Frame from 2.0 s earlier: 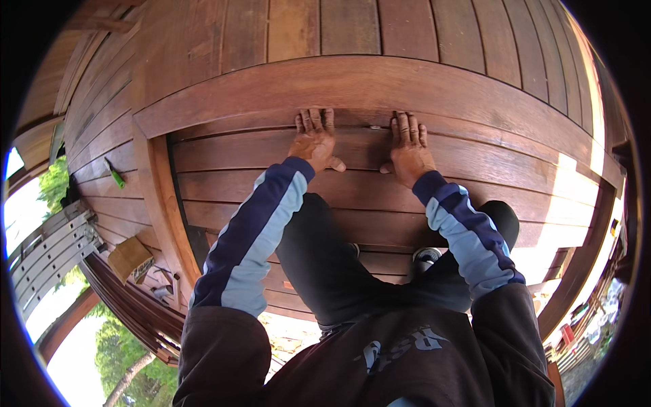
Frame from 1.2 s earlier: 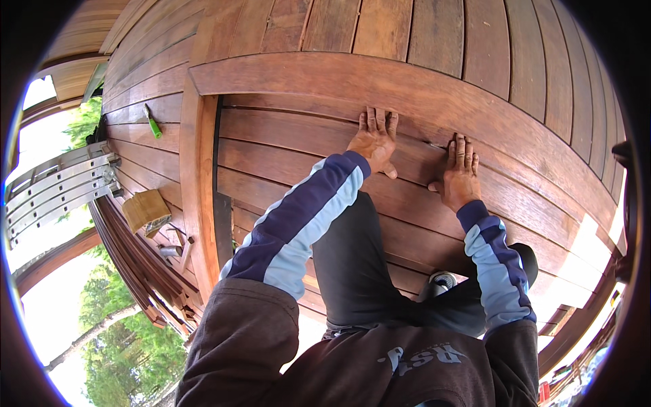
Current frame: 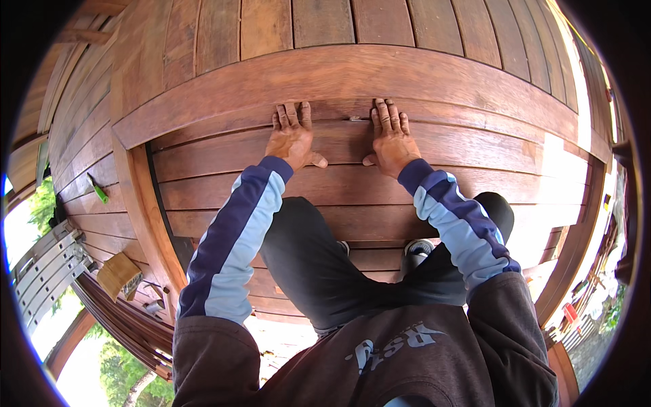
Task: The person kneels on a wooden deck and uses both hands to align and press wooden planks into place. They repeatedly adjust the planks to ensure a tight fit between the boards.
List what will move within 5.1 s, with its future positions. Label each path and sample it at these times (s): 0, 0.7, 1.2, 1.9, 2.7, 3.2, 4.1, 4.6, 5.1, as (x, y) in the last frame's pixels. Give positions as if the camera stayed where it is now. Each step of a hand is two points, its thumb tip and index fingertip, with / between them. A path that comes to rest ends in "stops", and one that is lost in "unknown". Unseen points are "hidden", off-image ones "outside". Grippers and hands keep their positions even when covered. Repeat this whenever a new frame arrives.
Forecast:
narrow reddish-brown wooden plank: (358, 109) (359, 106) (366, 106) (372, 104) (376, 106) (391, 109) (389, 103) (378, 106) (377, 108)
left hand: (324, 164)/(302, 102) (322, 163)/(296, 99) (312, 139)/(299, 95) (319, 151)/(300, 98) (296, 155)/(265, 102) (295, 156)/(270, 105) (282, 151)/(278, 109) (289, 156)/(283, 112) (293, 154)/(285, 111)
right hand: (365, 159)/(377, 111) (368, 155)/(380, 108) (314, 139)/(312, 116) (303, 123)/(307, 98) (288, 139)/(308, 101) (290, 142)/(308, 103) (289, 150)/(299, 120) (292, 145)/(306, 113) (295, 146)/(307, 116)

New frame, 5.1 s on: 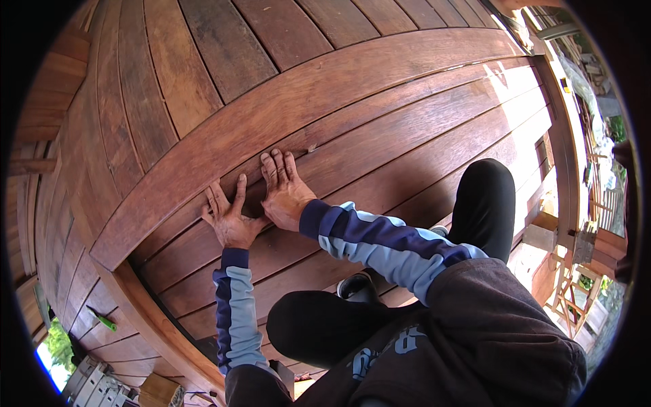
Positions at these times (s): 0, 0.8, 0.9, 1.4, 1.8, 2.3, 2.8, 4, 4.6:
narrow reddish-brown wooden plank: (325, 130) (326, 135) (327, 134) (328, 131) (327, 129) (323, 132) (305, 133) (269, 146) (269, 146)
small wooden spacer wedge: (311, 149) (311, 149) (311, 149) (311, 149) (311, 149) (312, 148) (313, 147) (280, 193) (160, 252)
left hand: (270, 213)/(244, 176) (273, 217)/(245, 180) (271, 216)/(245, 178) (271, 212)/(244, 176) (270, 210)/(244, 176) (276, 210)/(245, 176) (279, 208)/(244, 174) (218, 266)/(204, 253) (147, 265)/(136, 250)
right hand: (268, 205)/(266, 171) (270, 212)/(269, 173) (270, 210)/(269, 171) (270, 204)/(269, 168) (269, 207)/(269, 168) (287, 191)/(287, 171) (315, 139)/(308, 140) (287, 176)/(288, 179) (167, 244)/(164, 244)

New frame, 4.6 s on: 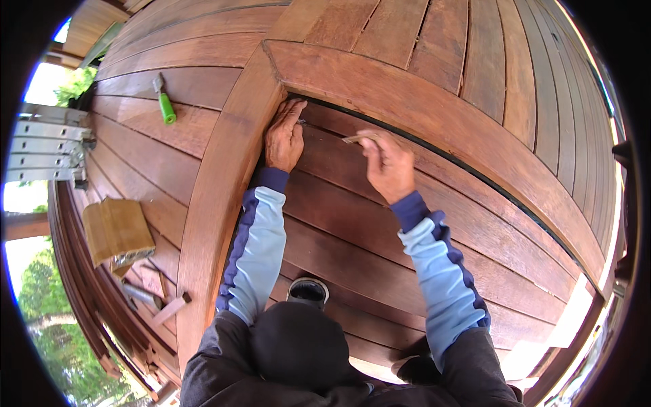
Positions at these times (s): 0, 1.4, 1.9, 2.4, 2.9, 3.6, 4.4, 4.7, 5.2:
narrow reddish-brown wooden plank: (448, 171) (440, 173) (433, 170) (427, 170) (431, 170) (441, 180) (439, 179) (428, 178) (421, 189)
small wooden spacer wedge: (353, 138) (298, 119) (296, 117) stops
left hand: (290, 125)/(303, 103) (293, 115)/(297, 109) (290, 114)/(291, 102) (300, 142)/(295, 127) (359, 136)/(358, 119) (353, 139)/(357, 117) (354, 141)/(358, 120) (350, 146)/(358, 119) (351, 148)/(355, 121)
right hand: (368, 143)/(365, 139) (362, 144)/(374, 124) (359, 148)/(375, 124) (357, 146)/(375, 125) (356, 141)/(371, 124) (352, 144)/(367, 124) (354, 144)/(369, 129) (356, 149)/(370, 130) (353, 152)/(368, 130)

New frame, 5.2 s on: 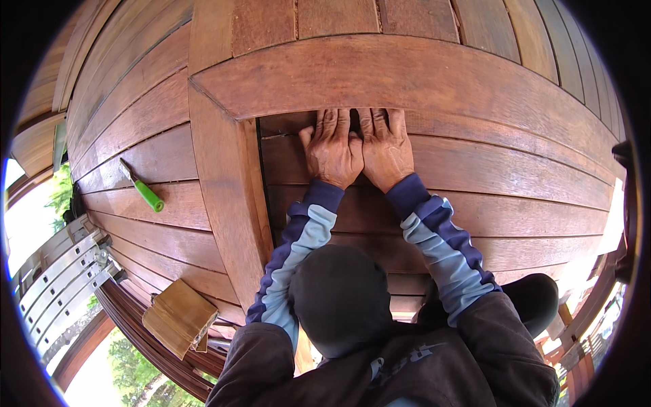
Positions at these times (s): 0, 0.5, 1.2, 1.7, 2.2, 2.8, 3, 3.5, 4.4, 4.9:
narrow reddish-brown wooden plank: (437, 125) (437, 123) (467, 124) (452, 125) (435, 120) (440, 122) (440, 123) (441, 122) (442, 123) (456, 124)
left hand: (352, 134)/(342, 101) (354, 129)/(349, 97) (351, 125)/(339, 94) (359, 135)/(344, 100) (363, 137)/(347, 100) (363, 135)/(349, 102) (362, 135)/(350, 101) (365, 135)/(350, 100) (361, 133)/(351, 98) (356, 132)/(349, 97)
right hand: (356, 136)/(361, 105) (354, 133)/(360, 104) (345, 133)/(356, 101) (358, 146)/(358, 111) (362, 151)/(359, 113) (362, 151)/(362, 114) (360, 150)/(361, 112) stops

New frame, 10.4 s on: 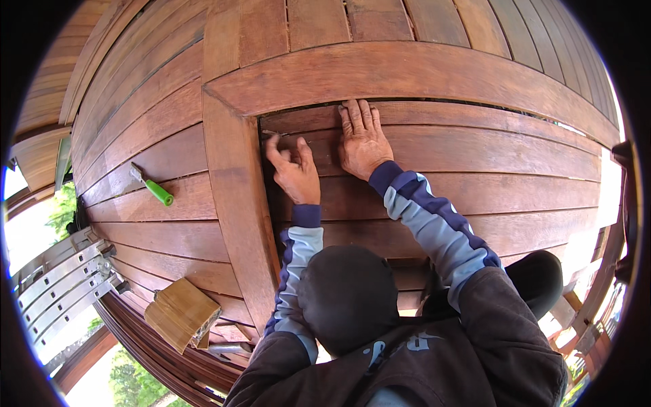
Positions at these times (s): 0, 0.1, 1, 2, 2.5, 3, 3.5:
narrow reddish-brown wooden plank: (417, 113) (424, 113) (432, 110) (547, 148) stops
small wooden spacer wedge: (271, 133) (271, 133) (278, 138) (310, 144) (333, 139) (441, 176) (471, 159)
left hand: (299, 144)/(275, 136) (290, 136)/(256, 134) (269, 138)/(269, 136) (304, 144)/(298, 136) (336, 143)/(330, 119) (365, 139)/(358, 116) (357, 140)/(353, 118)
right hand: (342, 143)/(345, 110) (341, 146)/(342, 113) (335, 154)/(333, 124) (336, 147)/(332, 121) (336, 151)/(337, 136) (442, 197)/(443, 187) (467, 174)/(469, 163)

